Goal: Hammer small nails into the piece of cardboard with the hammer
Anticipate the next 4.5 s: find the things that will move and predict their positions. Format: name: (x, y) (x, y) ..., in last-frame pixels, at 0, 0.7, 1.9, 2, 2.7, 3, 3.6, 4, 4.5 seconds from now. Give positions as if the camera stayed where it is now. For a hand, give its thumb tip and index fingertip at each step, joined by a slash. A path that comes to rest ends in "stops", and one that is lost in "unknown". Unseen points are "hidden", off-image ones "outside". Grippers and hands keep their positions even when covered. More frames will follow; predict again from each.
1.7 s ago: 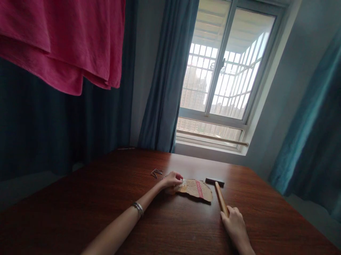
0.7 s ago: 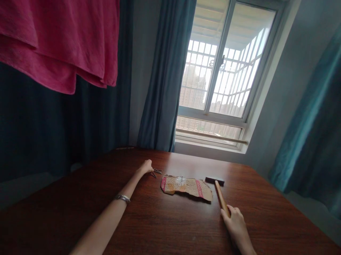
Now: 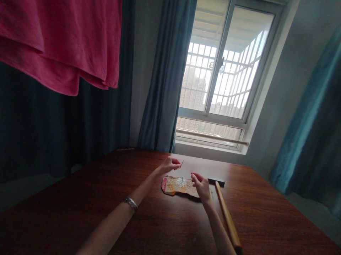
wooden-handled hammer: (222, 199) (222, 199) (222, 199) (222, 199) (222, 199) (221, 199) (221, 195) (202, 193) (195, 192)
small metal nail: (182, 164) (186, 175) (184, 179) stops
left hand: (180, 166)/(180, 167) (179, 170)/(181, 168) (184, 179)/(185, 176) (185, 179)/(185, 176) (184, 179)/(185, 179) stops
right hand: (193, 174)/(190, 174) (187, 173)/(185, 174) (186, 179)/(183, 180) (186, 180)/(183, 180) (195, 180)/(192, 178) (226, 214)/(232, 210) (224, 211)/(224, 213) (207, 213)/(204, 211) (202, 212)/(197, 212)

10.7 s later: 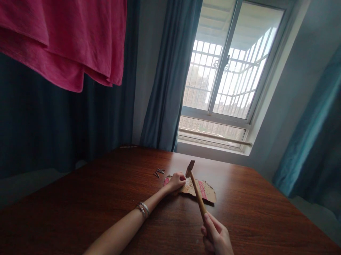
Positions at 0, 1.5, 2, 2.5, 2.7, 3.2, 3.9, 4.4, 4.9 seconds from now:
wooden-handled hammer: (197, 193) hidden (235, 209) stops
left hand: (185, 180)/(186, 182) (187, 186)/(187, 181) (187, 186)/(187, 182) (186, 186)/(188, 174) (179, 175)/(183, 169) (155, 177)/(152, 179) (157, 176)/(155, 175) (157, 176)/(156, 175) (166, 177)/(162, 179)

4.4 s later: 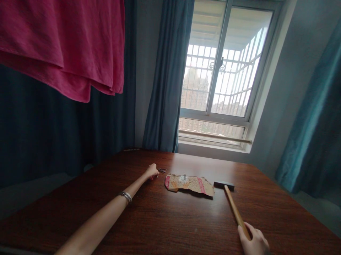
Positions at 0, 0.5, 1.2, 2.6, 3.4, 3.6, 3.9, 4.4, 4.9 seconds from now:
wooden-handled hammer: (233, 203) (232, 202) (232, 202) (232, 202) (232, 202) (232, 202) (232, 202) (226, 197) (221, 191)
small metal nail: hidden (164, 172) (190, 189) (186, 175) stops
left hand: (159, 175)/(157, 173) (166, 175)/(163, 177) (190, 191)/(189, 194) (186, 176)/(188, 174) stops
right hand: (242, 226)/(244, 224) (229, 218)/(228, 212) (188, 193)/(188, 190) (188, 177)/(186, 177) (190, 179)/(188, 175) (198, 178)/(196, 169) (231, 200)/(235, 192) unknown

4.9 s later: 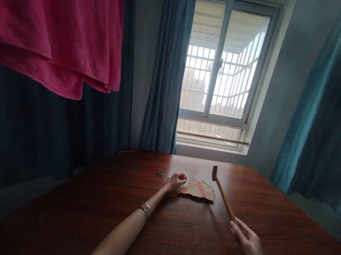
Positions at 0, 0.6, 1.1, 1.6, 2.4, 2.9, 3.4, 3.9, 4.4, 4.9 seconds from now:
wooden-handled hammer: (223, 196) (202, 190) (200, 189) (200, 190) (200, 189) (198, 190) (208, 191) (223, 198) stops
right hand: (231, 221)/(231, 220) (210, 212)/(209, 217) (209, 212)/(205, 211) (209, 211)/(207, 212) (209, 212)/(206, 210) (207, 212)/(204, 210) (216, 213)/(216, 206) (231, 214)/(231, 208) (232, 215)/(230, 207) (231, 218)/(229, 208)

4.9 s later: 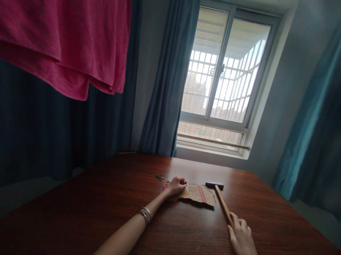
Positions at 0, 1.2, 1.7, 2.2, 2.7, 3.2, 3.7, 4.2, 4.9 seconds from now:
small metal nail: hidden hidden hidden hidden hidden (176, 171) (199, 187) (197, 182) (189, 185)
left hand: (185, 185)/(186, 186) (185, 186)/(186, 186) (163, 174)/(165, 174) (156, 178)/(159, 178) (157, 179)/(159, 179) (176, 172)/(177, 172) (199, 187)/(200, 188) (196, 179)/(196, 180) (184, 184)/(188, 177)
right hand: (233, 226)/(231, 215) (201, 191)/(198, 190) (201, 192)/(198, 189) (201, 192)/(197, 188) (201, 192)/(197, 191) (201, 189)/(197, 189) (198, 185)/(195, 184) (198, 184)/(196, 182) (191, 182)/(189, 181)

